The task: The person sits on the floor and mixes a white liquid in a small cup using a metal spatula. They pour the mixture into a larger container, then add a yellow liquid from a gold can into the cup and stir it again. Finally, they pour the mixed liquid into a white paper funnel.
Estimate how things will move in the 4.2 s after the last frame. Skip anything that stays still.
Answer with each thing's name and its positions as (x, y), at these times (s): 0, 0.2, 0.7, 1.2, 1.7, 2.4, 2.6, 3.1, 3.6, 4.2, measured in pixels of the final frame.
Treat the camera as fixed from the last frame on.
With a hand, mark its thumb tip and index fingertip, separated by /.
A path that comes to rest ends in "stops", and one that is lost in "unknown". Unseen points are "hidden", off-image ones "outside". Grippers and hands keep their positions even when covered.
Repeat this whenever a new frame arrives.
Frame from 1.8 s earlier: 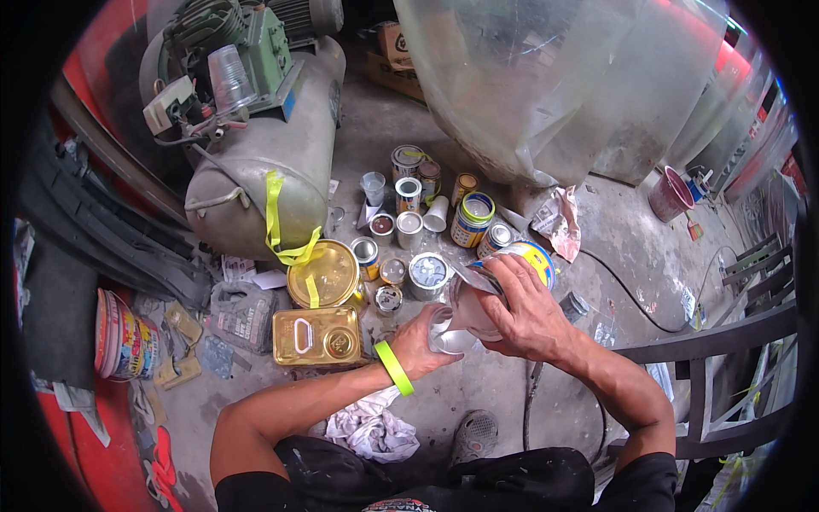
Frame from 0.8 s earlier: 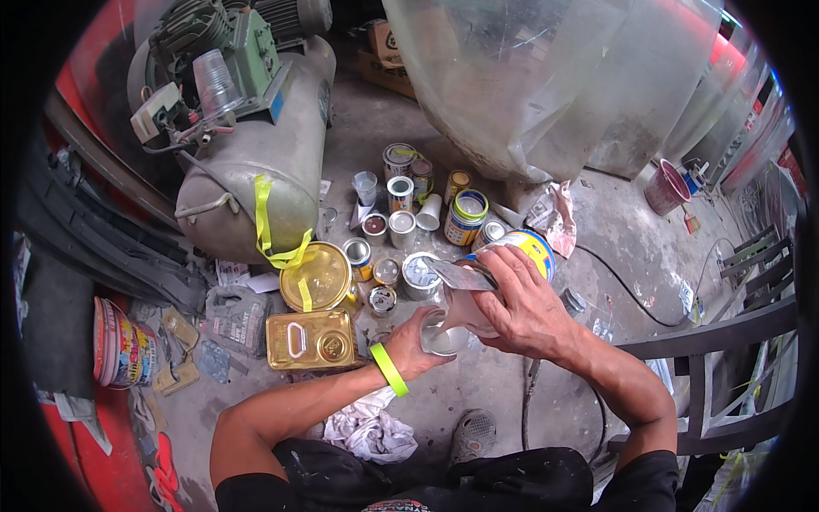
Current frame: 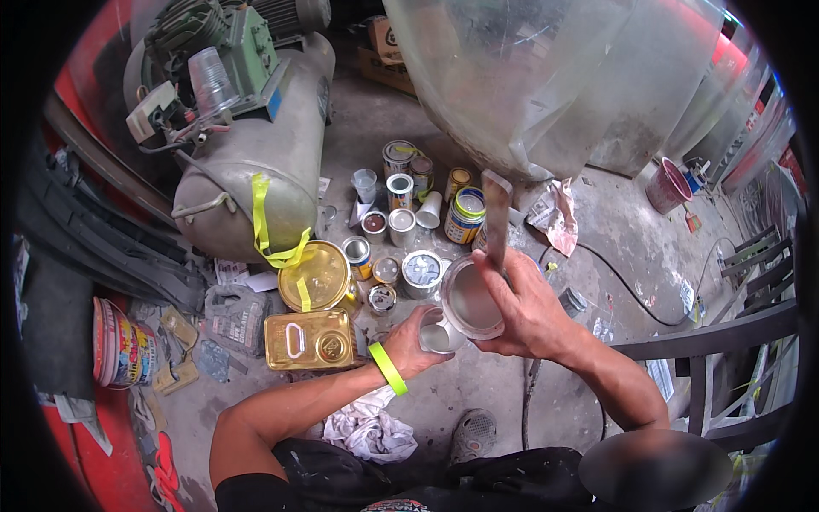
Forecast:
clear plastic mixing cup: (440, 332) (440, 330) (443, 333) (439, 335) (435, 337) (396, 353) (405, 352) (433, 372) (444, 359) (461, 351)
open can of white paint: (477, 297) (483, 292) (489, 296) (493, 290) (496, 286) (470, 286) stops
long metal spatula: (495, 228) (518, 215) (492, 254) (451, 284) (548, 234) (510, 278) stops
rectangular gold can with handle: (310, 340) (310, 340) (310, 340) (310, 340) (310, 340) (310, 340) (310, 340) (310, 340) (318, 344) (302, 367)
right hand: (486, 339)/(474, 258) (483, 338)/(489, 244) (491, 341)/(477, 270) (483, 334)/(465, 289) (480, 314)/(516, 249) (452, 312)/(487, 274) (473, 355)/(495, 309) (425, 395)/(418, 354) (437, 377)/(444, 348) (452, 367)/(462, 342)

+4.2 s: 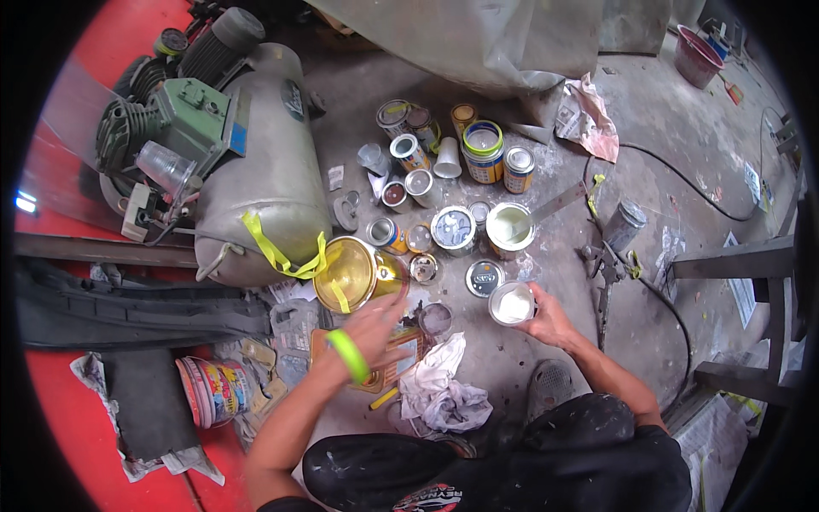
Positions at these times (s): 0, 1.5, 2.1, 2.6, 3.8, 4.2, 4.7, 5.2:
clear plastic mixing cup: (512, 305) (519, 311) (497, 318) (500, 332) (518, 330) (514, 337) stops
rectangular gold can with handle: (371, 356) (371, 356) (362, 359) (385, 355) (463, 343) (469, 357) stops
left hand: (404, 362)/(403, 304) (227, 319)/(209, 295) (348, 388)/(319, 330) (368, 386)/(352, 313) (435, 369)/(444, 295) (438, 382)/(450, 310) (438, 390)/(444, 322) (428, 392)/(439, 320)
right hand: (505, 325)/(512, 294) (527, 326)/(533, 296) (505, 337)/(509, 302) (507, 346)/(506, 315) (517, 343)/(504, 317) (517, 351)/(501, 325) stops

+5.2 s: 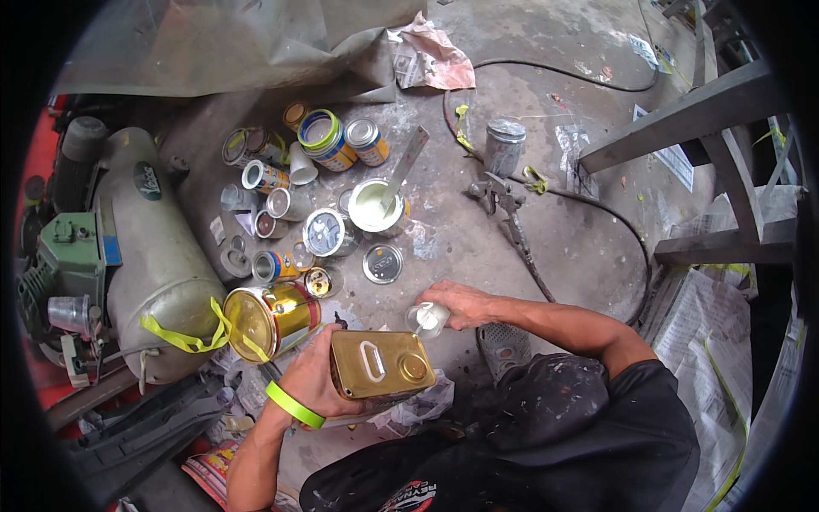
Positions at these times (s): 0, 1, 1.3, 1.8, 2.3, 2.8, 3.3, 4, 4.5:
clear plastic mixing cup: (427, 319) (419, 312) (411, 301) (419, 285) stops
long metal spatula: (406, 165) (406, 165) (406, 165) (406, 165) (406, 165) (402, 164) (438, 170) (467, 215) (422, 282)
rectangular gold can with handle: (383, 365) (371, 357) (333, 349) (307, 349) (320, 369) (313, 359) stops
left hand: (365, 406)/(341, 333) (356, 402)/(330, 323) (328, 396)/(287, 329) (317, 392)/(262, 363) (334, 424)/(267, 391) (342, 378)/(306, 326) (327, 362)/(277, 327) (325, 344)/(288, 315) unknown
right hand: (447, 323)/(418, 305) (433, 323)/(411, 297) (426, 316)/(405, 286) (430, 292)/(414, 269) (442, 293)/(427, 259) (384, 182)/(388, 170) (443, 157)/(441, 158) (476, 184)/(472, 193) (420, 285)/(416, 278)

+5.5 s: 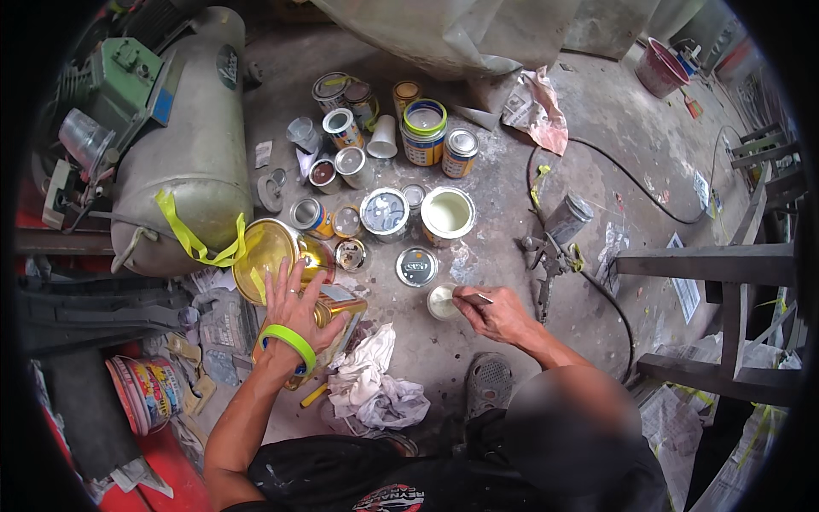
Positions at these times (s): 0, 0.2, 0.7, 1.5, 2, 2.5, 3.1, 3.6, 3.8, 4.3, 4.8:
long metal spatula: (472, 298) (468, 303) (473, 299) (474, 298) (477, 294) (509, 269) (549, 259) (494, 282) (469, 303) (474, 298) (472, 305)
right hand: (457, 305)/(455, 297) (456, 306)/(455, 298) (457, 302)/(457, 294) (458, 303)/(458, 295) (460, 300)/(460, 293) (515, 253)/(507, 262) (575, 234)/(556, 242) (477, 285)/(477, 281) (455, 309)/(452, 301) stops

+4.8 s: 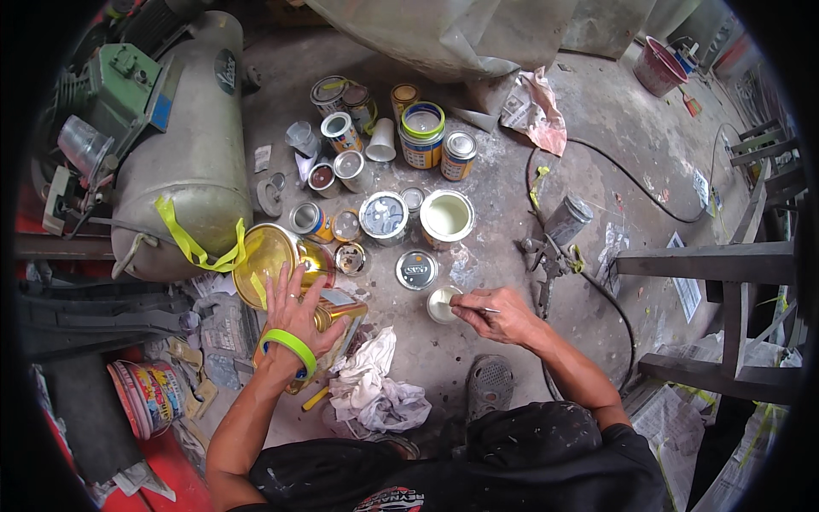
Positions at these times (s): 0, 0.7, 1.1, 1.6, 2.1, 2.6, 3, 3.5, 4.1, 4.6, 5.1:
long metal spatula: (472, 307) (471, 304) (473, 306) (474, 303) (475, 301) (472, 303) (478, 297) (523, 263) (531, 262) (515, 266) (525, 257)
right hand: (460, 311)/(457, 304) (459, 309)/(456, 303) (459, 309)/(456, 301) (460, 306)/(458, 299) (460, 305)/(457, 298) (459, 306)/(457, 298) (462, 302)/(462, 298) (517, 256)/(510, 263) (528, 252)/(516, 260) (505, 263)/(500, 269) (530, 241)/(519, 251)

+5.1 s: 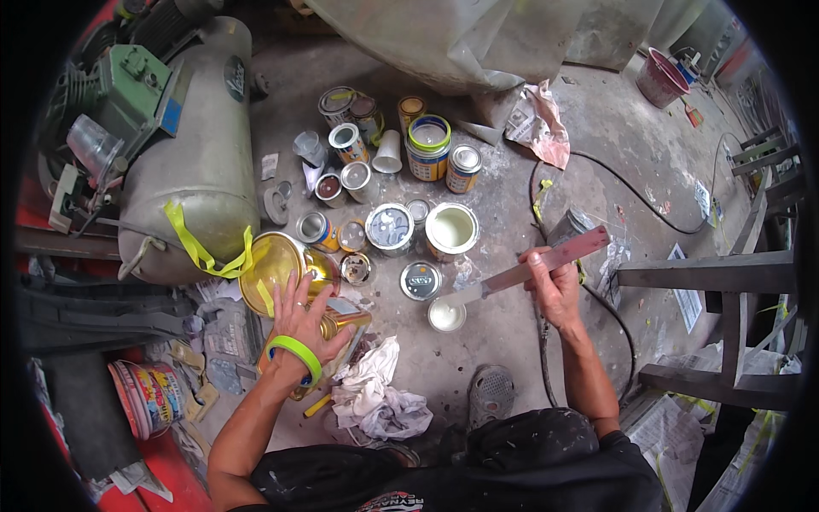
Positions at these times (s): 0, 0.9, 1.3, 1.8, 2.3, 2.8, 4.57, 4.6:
long metal spatula: (527, 270) (492, 206) stops
small round gold tin: (411, 111) (411, 111) (411, 111) (411, 111) (411, 111) (411, 111) (400, 346) (401, 346)
small gold tin lid: (411, 104) (411, 104) (411, 104) (411, 104) (411, 104) (411, 104) (502, 286) (519, 279)
right hand: (532, 254)/(521, 263) (472, 229)/(483, 218) (464, 298)/(474, 262) (468, 316)/(476, 278) (486, 297)/(492, 277) (421, 155)/(427, 139) (470, 310)/(480, 275) (490, 289)/(491, 266)

